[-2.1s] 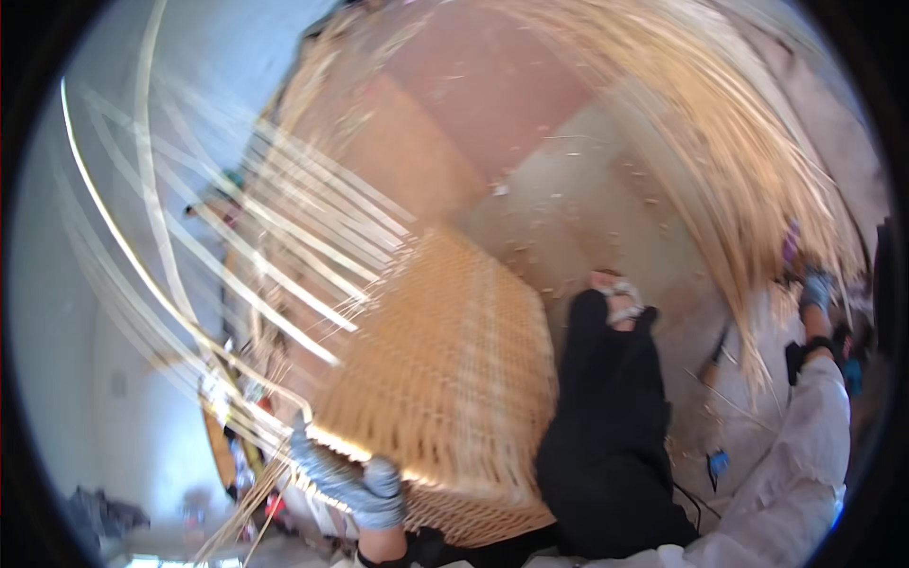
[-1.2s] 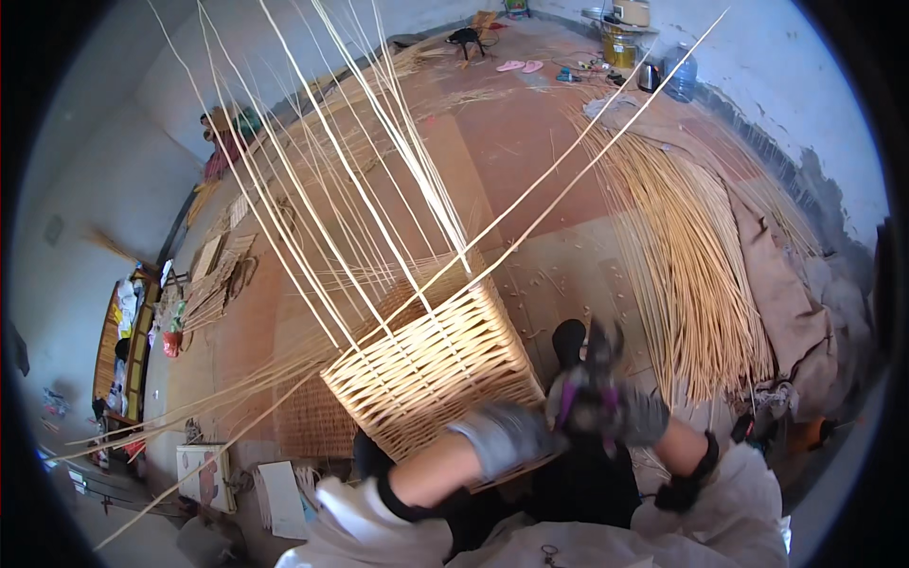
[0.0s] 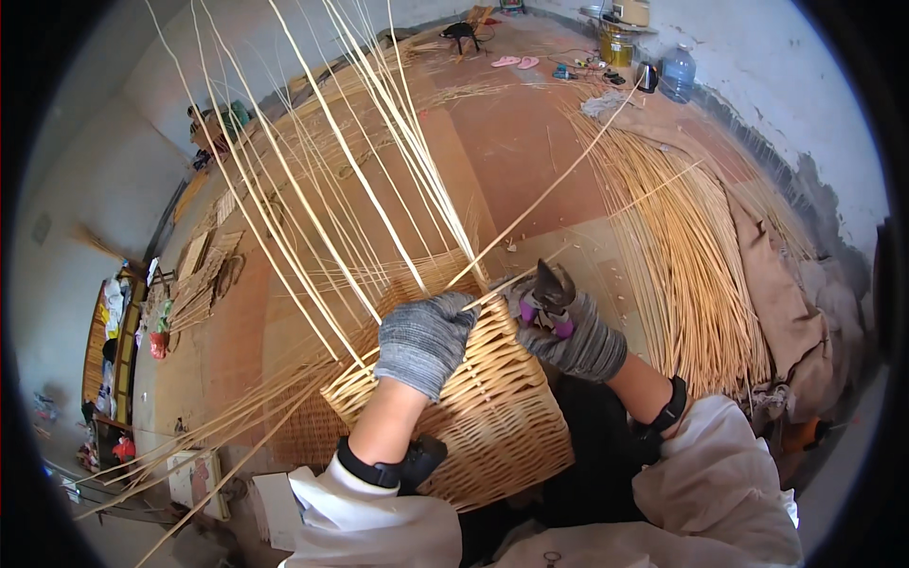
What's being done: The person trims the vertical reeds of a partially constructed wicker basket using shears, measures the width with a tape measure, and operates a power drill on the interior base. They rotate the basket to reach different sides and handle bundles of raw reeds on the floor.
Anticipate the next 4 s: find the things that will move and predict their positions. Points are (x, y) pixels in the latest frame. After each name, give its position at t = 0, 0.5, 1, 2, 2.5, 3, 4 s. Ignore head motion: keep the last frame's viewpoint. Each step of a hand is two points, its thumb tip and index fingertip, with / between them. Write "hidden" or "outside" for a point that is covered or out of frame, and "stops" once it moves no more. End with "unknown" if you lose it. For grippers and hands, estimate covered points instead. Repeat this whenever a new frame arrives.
partly woven wicker basket: (462, 405) (451, 402) (436, 398) (448, 416) (448, 416) (448, 416) (421, 406)
purple-handled shears: (547, 301) (538, 284) (617, 290) (428, 357) (604, 323) (637, 319) (653, 237)
bunch of thin reed ends: (518, 253) (490, 243) (498, 276) (250, 336) outside hidden hidden
left hand: (467, 315)/(463, 302) (461, 296)/(452, 290) (486, 329)/(480, 314) (305, 348)/(326, 340) outside outside (302, 488)/(252, 461)
right hand: (523, 329)/(517, 306) (521, 317)/(502, 286) (576, 303)/(564, 294) (465, 390)/(464, 333) (599, 355)/(599, 319) (626, 351)/(632, 317) (642, 263)/(642, 255)

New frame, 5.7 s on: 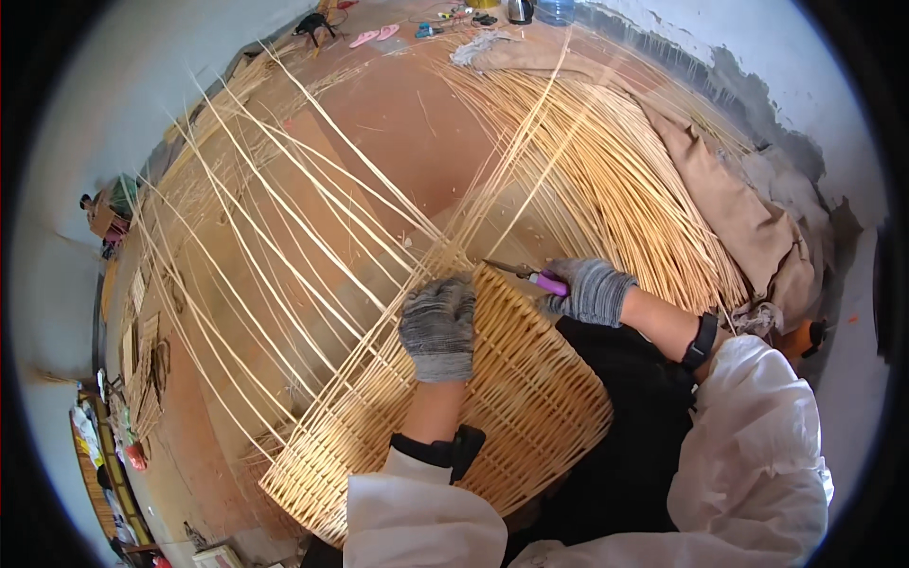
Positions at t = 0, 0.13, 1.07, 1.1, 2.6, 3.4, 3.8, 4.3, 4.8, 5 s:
purple-handled shears: (531, 277) (529, 273) (488, 232) (488, 232) (492, 238) (463, 202) (455, 211) (587, 317) (504, 308) (493, 301)
bunch of thin reed ends: (486, 199) (486, 199) (486, 199) (486, 199) (486, 199) (486, 199) (486, 199) (465, 223) (429, 219) (415, 221)
left hand: (469, 291)/(462, 278) (467, 291)/(458, 278) (465, 274)/(451, 279) (464, 274)/(450, 278) (453, 283)/(448, 274) (454, 283)/(451, 270) (518, 302)/(464, 280) (471, 265)/(443, 251) (452, 270)/(445, 269) (430, 278)/(414, 264)
right hand: (544, 304)/(549, 276) (544, 298)/(551, 274) (495, 270)/(484, 245) (496, 270)/(484, 247) (500, 267)/(475, 247) (495, 243)/(489, 240) (488, 253)/(485, 249) (596, 372)/(592, 315) (528, 344)/(544, 287) (521, 338)/(532, 289)

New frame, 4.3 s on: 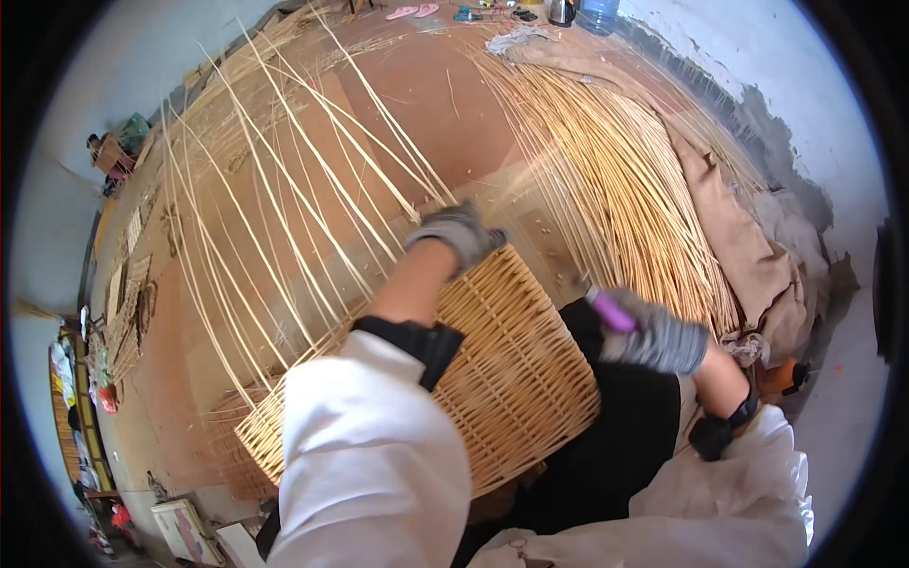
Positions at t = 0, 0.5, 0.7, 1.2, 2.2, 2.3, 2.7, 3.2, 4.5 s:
purple-handled shears: (599, 301) (520, 281) (510, 273) (470, 312) (414, 348) (395, 356) (343, 369) (330, 393) (298, 395)
bunch of thin reed ends: (490, 199) (459, 188) (444, 187) (434, 211) (245, 236) (243, 247) (271, 255) (260, 261) (144, 349)
left hand: (495, 235)/(469, 218) (480, 234)/(471, 233) (458, 237)/(441, 224) (415, 266)/(416, 258) (256, 303)/(276, 299) (246, 300)/(268, 296) (267, 326)/(278, 325) (252, 325)/(255, 321) (157, 385)/(167, 379)
right hand: (601, 353)/(603, 301) (537, 320)/(562, 268) (531, 314)/(549, 269) (498, 353)/(506, 299) (436, 379)/(445, 340) (421, 389)/(430, 344) (373, 391)/(375, 347) (357, 420)/(361, 372) (324, 415)/(325, 382)

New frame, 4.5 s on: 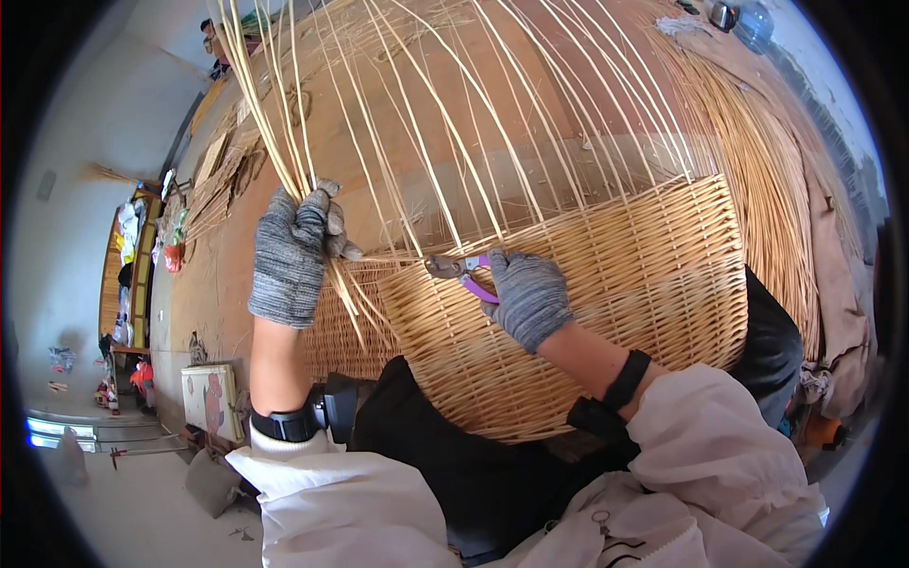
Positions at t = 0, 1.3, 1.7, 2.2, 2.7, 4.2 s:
partly woven wicker basket: (568, 310) (568, 310) (544, 297) (605, 244) (563, 281) (602, 336)
purple-handled shears: (466, 268) (768, 261) (759, 278) (799, 322) (743, 288) (666, 214)
bunch of thin reed ends: hidden hidden hidden (768, 36) (768, 36) outside
left hand: (319, 191)/(333, 190) (495, 409)/(483, 382) (729, 213)/(696, 185) (673, 272)/(659, 253) (409, 288)/(417, 293) (640, 127)/(629, 138)
right hand: (489, 297)/(504, 261) (748, 277)/(749, 277) (747, 295)/(744, 292) (771, 350)/(787, 311) (706, 323)/(718, 280) (698, 266)/(728, 198)

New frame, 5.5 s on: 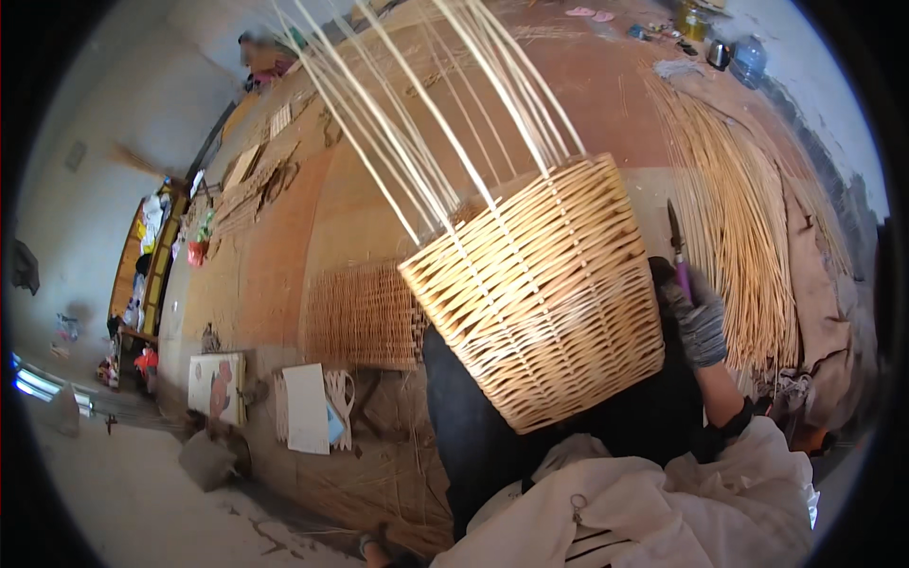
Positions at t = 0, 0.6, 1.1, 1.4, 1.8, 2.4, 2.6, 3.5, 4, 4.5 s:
partly woven wicker basket: (540, 291) (483, 284) (517, 224) (545, 284) (554, 299) (590, 289) (596, 283) (594, 284) (579, 294) (577, 290)
purple-handled shears: (679, 258) (591, 309) (711, 134) (712, 263) (697, 291) (689, 251) (674, 244) (668, 202) (659, 208) (655, 187)
left hand: (366, 533)/(343, 534) (489, 205)/(453, 179) (192, 351)/(184, 335) (330, 283)/(345, 288) (391, 292)/(383, 267) (581, 243)/(582, 223) (643, 224)/(640, 211) (641, 215)/(633, 214) (632, 207)/(626, 211) (629, 210)/(624, 208)
right hand: (658, 287)/(670, 262) (588, 331)/(594, 302) (697, 161)/(701, 158) (687, 285)/(692, 275) (681, 307)/(684, 303) (688, 270)/(693, 261) (675, 263)/(680, 252) (661, 222)/(659, 208) (661, 223)/(656, 205) (664, 212)/(656, 205)

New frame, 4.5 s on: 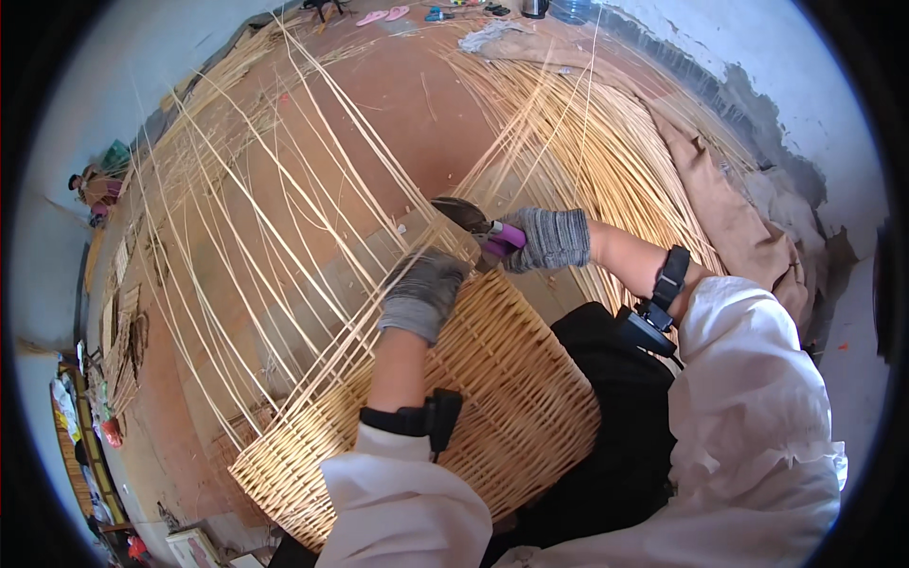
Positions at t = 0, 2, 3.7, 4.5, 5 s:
partly woven wicker basket: (426, 409) (401, 417) (416, 411) (414, 411) (447, 411)
purple-handled shears: (483, 230) (527, 226) (526, 269) (582, 280) (678, 300)
left hand: (461, 269)/(455, 265) (486, 292)/(470, 276) (468, 286)/(466, 276) (510, 302)/(481, 275) (460, 234)/(419, 208)
right hand: (507, 264)/(494, 254) (579, 216)/(589, 196) (539, 296)/(580, 296) (579, 324)/(597, 323) (688, 308)/(661, 322)

